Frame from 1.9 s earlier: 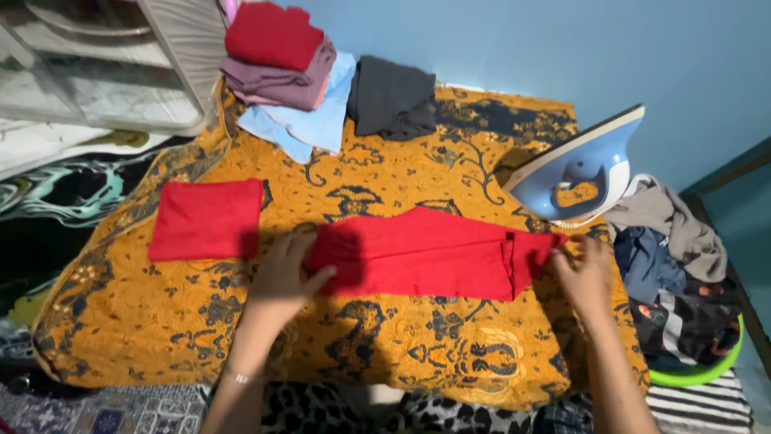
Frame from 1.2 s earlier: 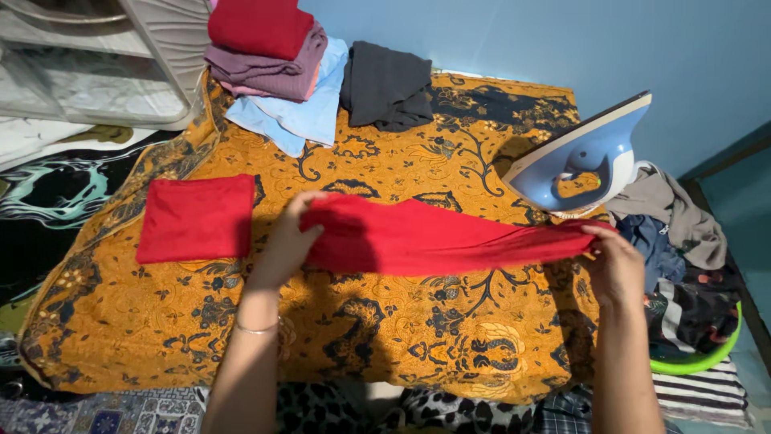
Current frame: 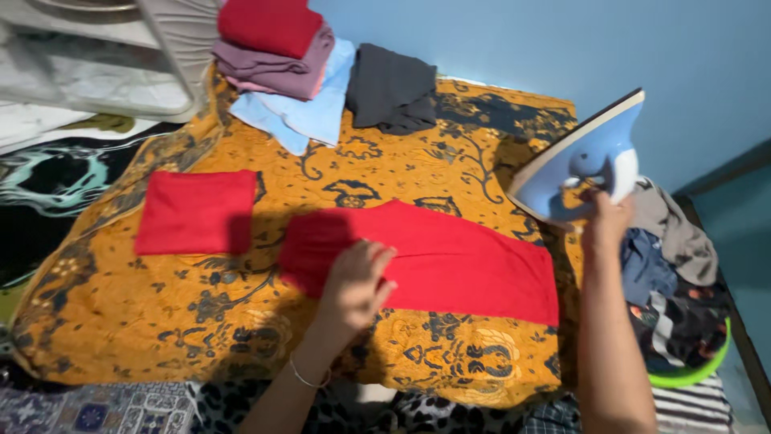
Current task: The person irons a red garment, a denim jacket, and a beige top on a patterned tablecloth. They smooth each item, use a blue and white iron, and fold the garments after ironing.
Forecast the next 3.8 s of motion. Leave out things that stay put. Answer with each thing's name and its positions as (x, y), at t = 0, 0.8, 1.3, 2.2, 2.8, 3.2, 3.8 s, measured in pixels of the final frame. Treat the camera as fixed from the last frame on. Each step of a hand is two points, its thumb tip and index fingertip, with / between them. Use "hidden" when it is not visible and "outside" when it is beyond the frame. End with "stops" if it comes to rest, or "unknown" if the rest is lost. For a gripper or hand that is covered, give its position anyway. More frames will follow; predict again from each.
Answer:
red pants: (422, 259) (370, 256) (369, 249) (386, 293) (379, 280) (413, 260) (408, 255)
blue and white iron: (581, 163) (444, 267) (438, 269) (379, 250) (438, 276) (536, 288) (627, 263)
left hand: (393, 286)/(389, 251) (380, 295)/(381, 291) (381, 312)/(380, 309) (293, 275)/(276, 265) (369, 278)/(357, 241) (388, 300)/(355, 240) (554, 305)/(557, 296)
right hand: (596, 191)/(602, 178) (438, 256)/(445, 229) (435, 272)/(437, 246) (379, 248)/(383, 225) (422, 252)/(437, 224) (526, 257)/(550, 232) (653, 261)/(666, 249)

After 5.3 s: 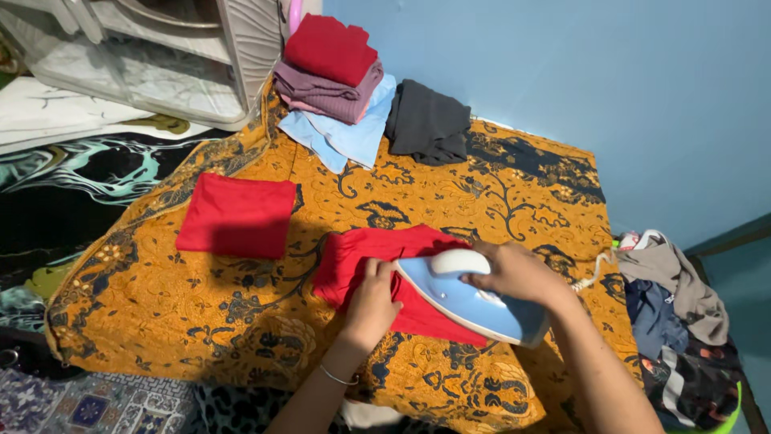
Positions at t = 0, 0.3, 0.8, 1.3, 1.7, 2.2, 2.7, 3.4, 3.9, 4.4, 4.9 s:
red pants: (404, 289) (391, 270) (404, 271) (393, 275) (394, 276) (359, 258) (339, 287) (339, 248) (350, 259) (341, 245) (251, 188)
blue and white iron: (470, 293) (469, 271) (525, 304) (560, 283) (538, 269) (481, 234) (372, 262) (381, 294) (408, 253) (450, 258) (483, 266)
left hand: (402, 305)/(396, 264) (451, 333)/(447, 299) (474, 333)/(468, 308) (458, 274)/(459, 267) (482, 296)/(477, 291) (320, 261)/(335, 242) (313, 264)/(300, 234) (293, 256)/(291, 244) (340, 282)/(342, 244) (354, 281)/(367, 254) (209, 169)/(218, 151)
right hand: (463, 279)/(467, 255) (463, 243)/(480, 228) (519, 274)/(534, 252) (561, 255)/(576, 258) (547, 243)/(560, 244) (498, 209)/(508, 203) (361, 242)/(369, 220) (371, 281)/(370, 254) (394, 221)/(412, 202) (448, 237)/(461, 226) (489, 250)/(498, 242)

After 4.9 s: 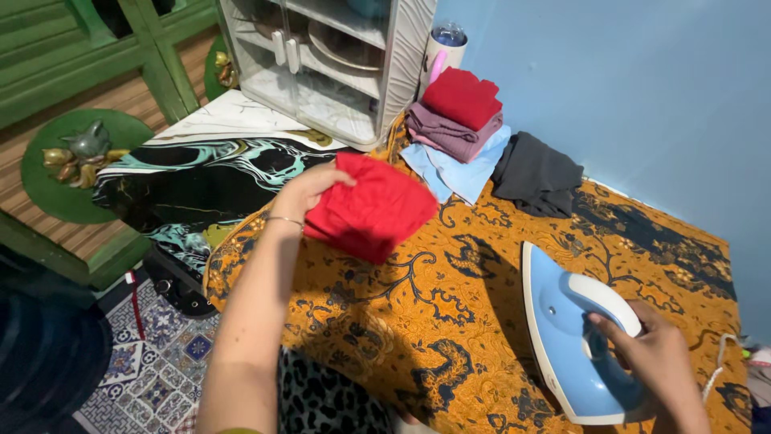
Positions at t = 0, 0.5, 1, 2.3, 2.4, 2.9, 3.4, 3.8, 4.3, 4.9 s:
red pants: (379, 205) (364, 211) (503, 317) (516, 322) (513, 317) (512, 318) (513, 355) (540, 297) (541, 295) (527, 295)
folded red top: (343, 239) (343, 239) (343, 239) (343, 239) (343, 239) (359, 224) (523, 270) (536, 360) (546, 364) (530, 357)
blue and white iron: (584, 335) (613, 321) (712, 349) (713, 357) (713, 357) (713, 357) (713, 357) (713, 357) (713, 357) (691, 343)
left hand: (351, 183)/(361, 171) (338, 209)/(331, 171) (489, 311)/(488, 281) (494, 221)/(498, 207) (421, 205)/(412, 193) (341, 217)/(328, 213) (483, 261)/(496, 218) (505, 363)/(520, 307) (527, 401)/(552, 353) (530, 409)/(521, 346)
right hand: (593, 321)/(604, 317) (646, 328)/(650, 319) (728, 383)/(750, 382) (525, 331)/(545, 308) (525, 329)/(545, 305) (525, 327)/(543, 305) (547, 318)/(514, 305) (571, 372)/(585, 326) (696, 414)/(739, 425) (740, 382)/(742, 369)

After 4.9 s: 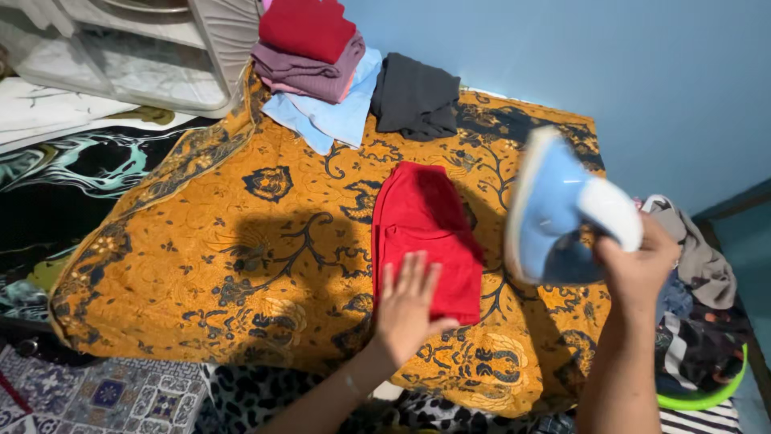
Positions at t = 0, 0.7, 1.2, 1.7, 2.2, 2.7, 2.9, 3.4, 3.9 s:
red pants: (424, 217) (414, 216) (417, 199) (426, 226) (438, 246) (433, 267) (430, 265) (441, 228) (481, 136)
folded red top: (436, 275) (406, 254) (429, 296) (437, 276) hidden hidden hidden hidden hidden
blue and white iron: (564, 215) (442, 299) (447, 259) (519, 258) (577, 252) (471, 252) (462, 246) (561, 198) (614, 188)
left hand: (450, 319)/(432, 266) (375, 298)/(368, 280) (425, 335)/(424, 290) (435, 292)/(443, 276) (430, 220)/(434, 204) (423, 268)/(416, 253) (428, 295)/(413, 246) (441, 247)/(455, 225) (471, 125)/(482, 110)
right hand: (601, 235)/(602, 223) (445, 293)/(444, 276) (442, 238)/(455, 219) (528, 237)/(538, 225) (605, 244)/(609, 234) (456, 236)/(471, 221) (447, 227)/(468, 206) (575, 190)/(587, 190) (629, 205)/(633, 206)

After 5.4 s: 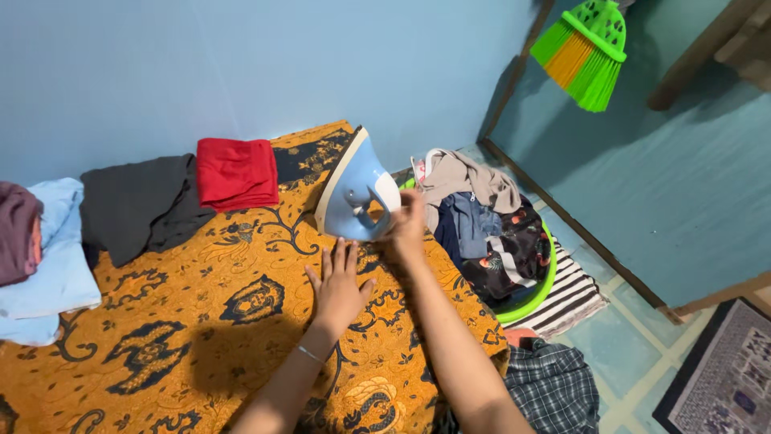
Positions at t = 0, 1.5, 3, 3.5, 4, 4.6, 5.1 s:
blue and white iron: (358, 193) (337, 219) stops
denim jacket: (470, 224) (561, 287) (86, 377) (87, 398) (70, 416) (181, 389) (311, 384)
left hand: (374, 281)/(351, 242) (441, 335)/(448, 285) outside/(187, 412) (261, 420)/(259, 414) outside/(231, 417) outside outside
right hand: (394, 206)/(403, 193) (696, 291)/(706, 250) (324, 331)/(313, 331) (322, 372)/(311, 373) (297, 406)/(284, 384) (388, 294)/(373, 292) (472, 265)/(456, 250)

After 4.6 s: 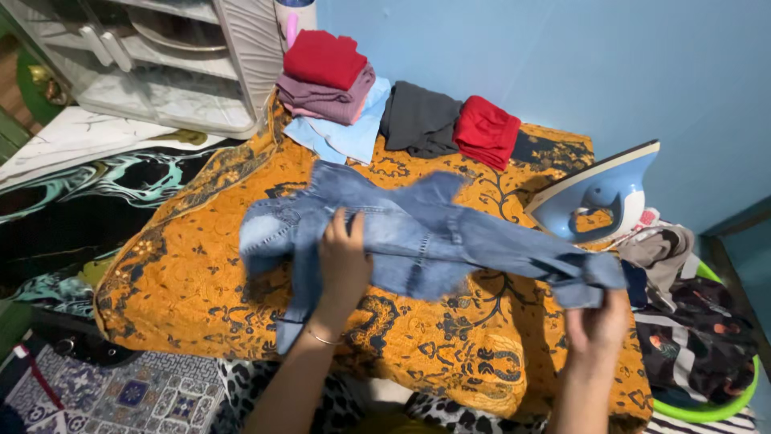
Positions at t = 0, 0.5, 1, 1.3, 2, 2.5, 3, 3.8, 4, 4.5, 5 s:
denim jacket: (392, 239) (503, 295) (148, 89) (373, 212) (389, 233) (389, 245) (399, 243) (424, 228) (425, 220) (421, 228) (444, 252)
left hand: (360, 248)/(358, 211) (314, 215)/(316, 178) (319, 133)/(289, 81) (507, 269)/(517, 208) (433, 272)/(425, 267) (504, 394)/(528, 345) (432, 289)/(420, 243) (367, 238)/(362, 209) (340, 261)/(320, 217) (342, 275)/(338, 254) (410, 225)/(409, 218)
right hand: (612, 272)/(598, 263) (758, 288)/(746, 268) (476, 154)/(482, 131) (522, 204)/(484, 189) (523, 268)/(520, 240) (485, 273)/(490, 241) (497, 240)/(497, 249) (477, 242)/(487, 224) (414, 268)/(417, 248) (383, 256)/(381, 246) (416, 309)/(414, 309)

